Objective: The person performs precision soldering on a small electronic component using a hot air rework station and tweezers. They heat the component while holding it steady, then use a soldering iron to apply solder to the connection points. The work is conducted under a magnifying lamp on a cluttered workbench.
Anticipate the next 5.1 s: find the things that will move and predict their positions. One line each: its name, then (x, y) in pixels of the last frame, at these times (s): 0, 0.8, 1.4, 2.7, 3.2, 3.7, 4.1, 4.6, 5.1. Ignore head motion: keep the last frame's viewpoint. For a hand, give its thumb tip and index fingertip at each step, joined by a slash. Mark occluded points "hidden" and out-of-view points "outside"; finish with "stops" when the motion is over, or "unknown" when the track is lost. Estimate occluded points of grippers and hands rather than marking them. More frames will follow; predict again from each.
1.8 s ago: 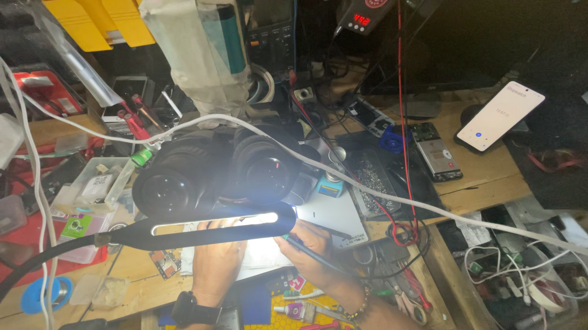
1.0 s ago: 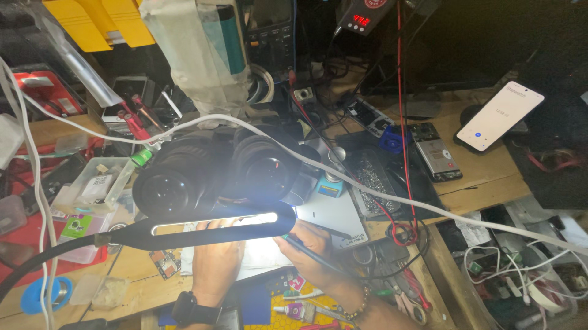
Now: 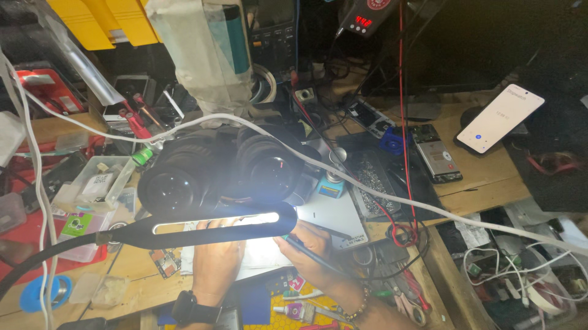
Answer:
soldering iron with green and dark handle: (309, 251) (308, 252) (309, 252) (298, 241) (295, 239) (300, 242) (305, 253) stops
left hand: (244, 234)/(243, 222) (242, 234)/(242, 223) (244, 234)/(244, 222) (238, 232)/(237, 229) (232, 237)/(237, 230) (236, 239)/(236, 237) (240, 236)/(241, 223) stops

